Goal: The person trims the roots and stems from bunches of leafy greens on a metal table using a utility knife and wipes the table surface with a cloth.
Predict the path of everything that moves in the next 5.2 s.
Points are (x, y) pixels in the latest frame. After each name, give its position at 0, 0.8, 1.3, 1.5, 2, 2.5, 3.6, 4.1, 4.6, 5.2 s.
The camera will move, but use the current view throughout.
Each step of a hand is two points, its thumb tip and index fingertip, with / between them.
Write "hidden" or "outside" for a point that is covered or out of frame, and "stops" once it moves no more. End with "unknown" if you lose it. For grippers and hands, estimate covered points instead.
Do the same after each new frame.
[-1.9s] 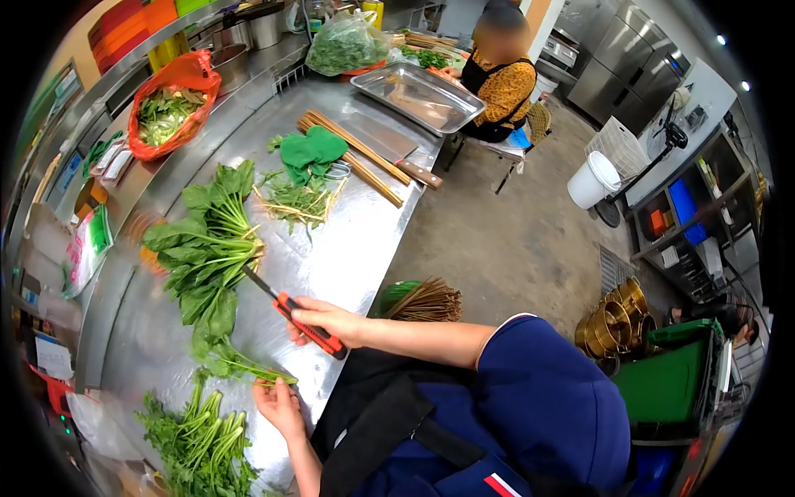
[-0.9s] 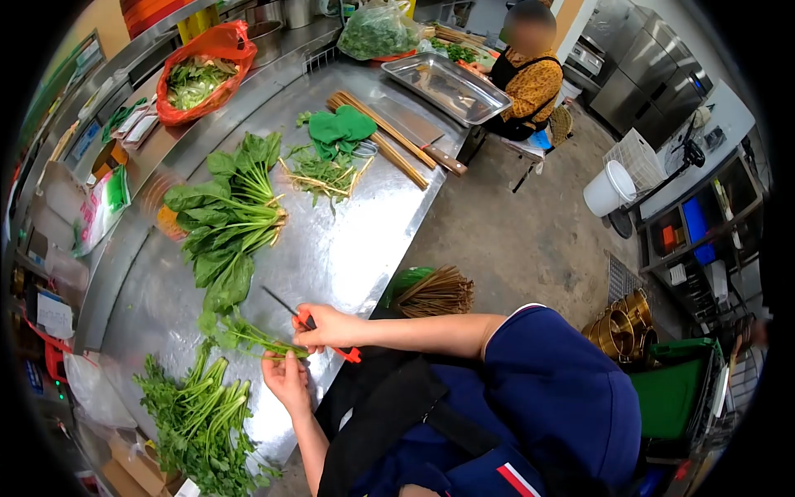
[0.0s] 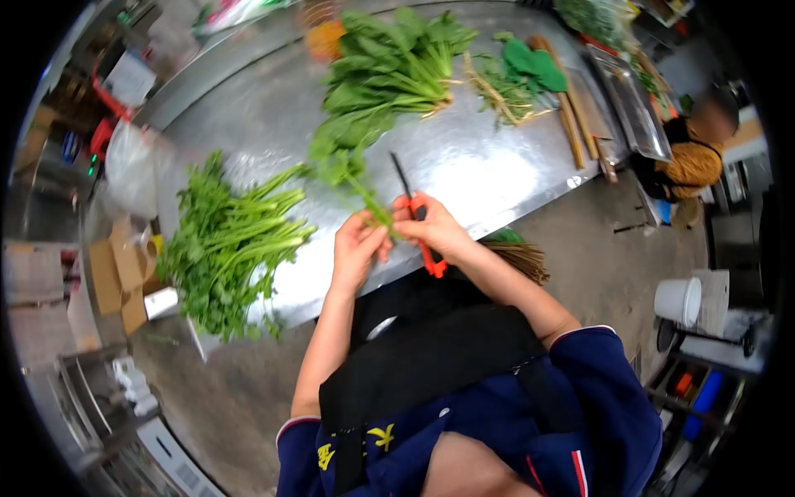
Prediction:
small cilantro sprig: (358, 186) (367, 200) (367, 201) (363, 198) (372, 193) (368, 193) (370, 195) (369, 197) (368, 193) (364, 190)
left hand: (384, 227)/(385, 216) (388, 234)/(389, 227) (384, 233)/(382, 236) (386, 235)/(385, 239) (389, 235)/(389, 236) (383, 234)/(383, 235) (382, 234)/(385, 235) (386, 235)/(386, 236) (377, 232)/(377, 231) (392, 242)/(388, 235)

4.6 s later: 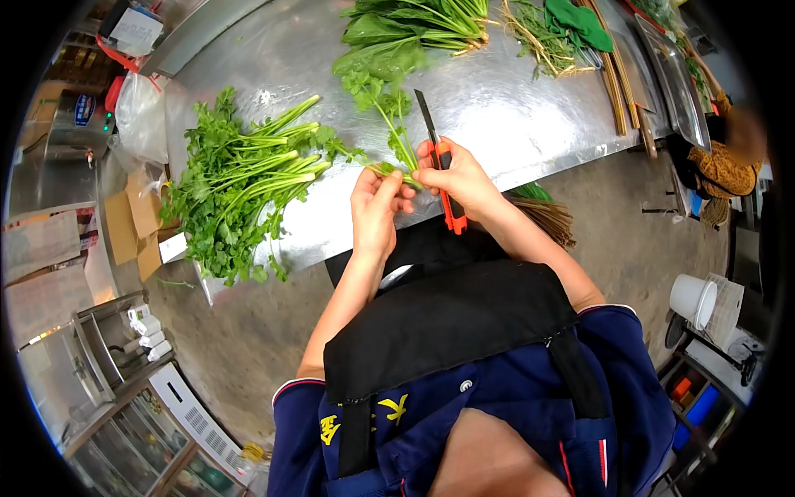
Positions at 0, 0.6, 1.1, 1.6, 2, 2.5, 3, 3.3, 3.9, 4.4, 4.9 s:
orange and black utility knife: (441, 160) (436, 160) (469, 185) (464, 188) (457, 189) (465, 194) (495, 185) (418, 162) (517, 136) (502, 161) (485, 169)
small cilantro sprig: (386, 128) (383, 124) (386, 129) (387, 125) (385, 123) (388, 124) (386, 126) (376, 122) (462, 83) stops
long-stemmed cilantro sprig: hidden hidden hidden hidden hidden hidden hidden hidden (257, 184) (100, 262) (345, 134)
left hand: (394, 171)/(395, 171) (410, 184)/(407, 175) (418, 181)/(414, 172) (419, 178)/(416, 170) (418, 178)/(414, 171) (417, 178)/(412, 173) (412, 187)/(408, 174) (376, 204)/(371, 198) (294, 183)/(291, 170) (35, 298)/(29, 293) (425, 225)/(433, 204)
right hand: (416, 174)/(419, 155) (419, 176)/(420, 154) (460, 201)/(461, 177) (476, 210)/(451, 176) (476, 209)/(449, 175) (479, 213)/(446, 180) (485, 205)/(494, 186) (423, 175)/(419, 154) (496, 140)/(498, 116) (483, 169)/(481, 155) (461, 173)/(459, 164)

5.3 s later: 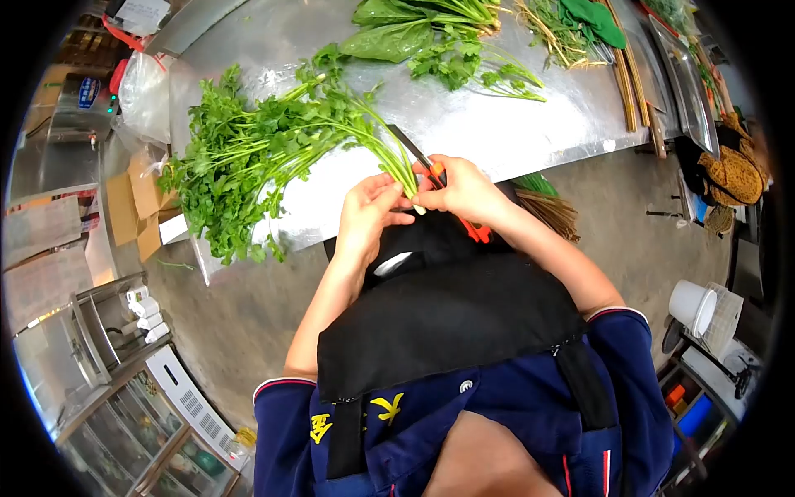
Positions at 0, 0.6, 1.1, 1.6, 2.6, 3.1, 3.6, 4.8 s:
orange and black utility knife: (437, 176) (450, 169) (443, 165) (445, 162) (456, 144) (461, 133) (490, 178) (478, 175)
long-stemmed cilantro sprig: (354, 125) (358, 121) (357, 115) (369, 119) (372, 107) stops
left hand: (394, 182)/(398, 179) (403, 171)/(405, 164) (411, 173)/(411, 168) (406, 169)/(408, 165) (412, 166)/(406, 163) (435, 164)/(433, 150) stops
right hand: (418, 197)/(415, 175) (422, 180)/(420, 173) (425, 178)/(434, 179) (420, 173)/(422, 174) (430, 159)/(433, 147) (443, 141)/(452, 114) (488, 185)/(483, 165) (484, 186)/(475, 163)

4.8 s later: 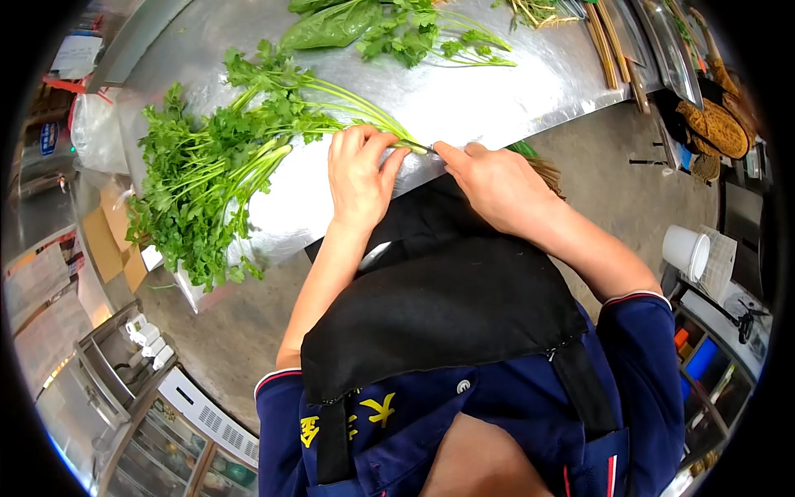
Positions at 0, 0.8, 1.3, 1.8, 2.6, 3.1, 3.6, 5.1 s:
orange and black utility knife: (450, 160) (503, 172) (455, 126) (471, 140) (446, 161) (450, 163) (478, 116) (212, 123)
long-stemmed cilantro sprig: (325, 104) (330, 106) (333, 102) (349, 103) (345, 120) (324, 123) (330, 89) (177, 67)
left hand: (402, 154)/(392, 141) (401, 162)/(392, 144) (371, 165)/(372, 179) (363, 147)/(363, 149) (354, 145)/(376, 140) (378, 134)/(385, 127) (335, 123)/(365, 102) (329, 170)/(326, 169)
right hand: (458, 172)/(446, 148) (490, 184)/(494, 155) (421, 125)/(417, 114) (445, 155)/(437, 122) (424, 189)/(413, 153) (425, 186)/(419, 159) (438, 129)/(441, 116) (220, 133)/(208, 121)

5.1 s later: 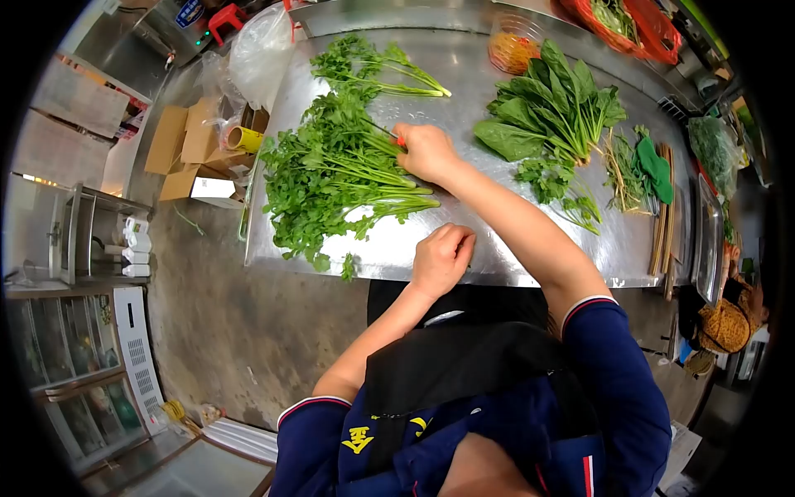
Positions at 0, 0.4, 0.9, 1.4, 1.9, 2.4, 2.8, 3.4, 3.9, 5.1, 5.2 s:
orange and black utility knife: (401, 142) (556, 133) (534, 264) (527, 259) (525, 258) (521, 261) (525, 249) (554, 258) (540, 278) (568, 294) (552, 272)
leafy cilantro sprig: (355, 127) (504, 45) (486, 197) (487, 201) (488, 207) (481, 204) (479, 205) (483, 206) (480, 206) (472, 226) (475, 225)
left hand: (471, 239)/(468, 237) (473, 241)/(471, 238) (503, 240)/(500, 244) (494, 246)/(493, 251) (497, 249)/(497, 246) (493, 243)/(494, 243) (492, 252)/(485, 248) (504, 259)/(505, 248) (504, 257)/(505, 247) (496, 271)/(500, 257) (501, 272)/(501, 259)
right hand: (402, 154)/(399, 138) (529, 121)/(529, 102) (514, 264)/(518, 249) (504, 261)/(510, 241) (505, 260)/(509, 241) (501, 262)/(504, 243) (505, 249)/(510, 238) (548, 263)/(550, 244) (540, 289)/(538, 271) (555, 300)/(562, 283) (539, 282)/(549, 268)

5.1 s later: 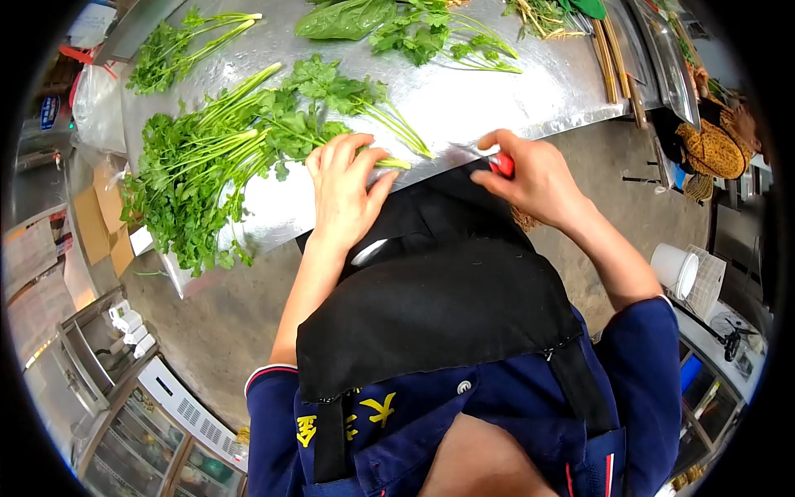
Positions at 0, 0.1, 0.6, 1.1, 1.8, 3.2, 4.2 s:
orange and black utility knife: (499, 164) (465, 144) (464, 29) (378, 94) (427, 155) (415, 161) (411, 160)
leafy cilantro sprig: (329, 140) (323, 141) (307, 136) (305, 144) (341, 111) (337, 127) (350, 118)
thin cilantro sprig: (361, 103) (362, 103) outside (204, 28) stops
left hand: (391, 175)/(384, 157) (391, 176)/(378, 162) (375, 158)/(356, 184) (348, 164)/(354, 177) (374, 167)/(376, 158) (355, 167)/(368, 160) (367, 168)/(369, 161)
right hand: (483, 179)/(485, 153) (452, 163)/(458, 140) (410, 27)/(413, 18) (340, 111)/(344, 103) (392, 173)/(394, 155) (383, 172)/(379, 163) (380, 177)/(377, 164)

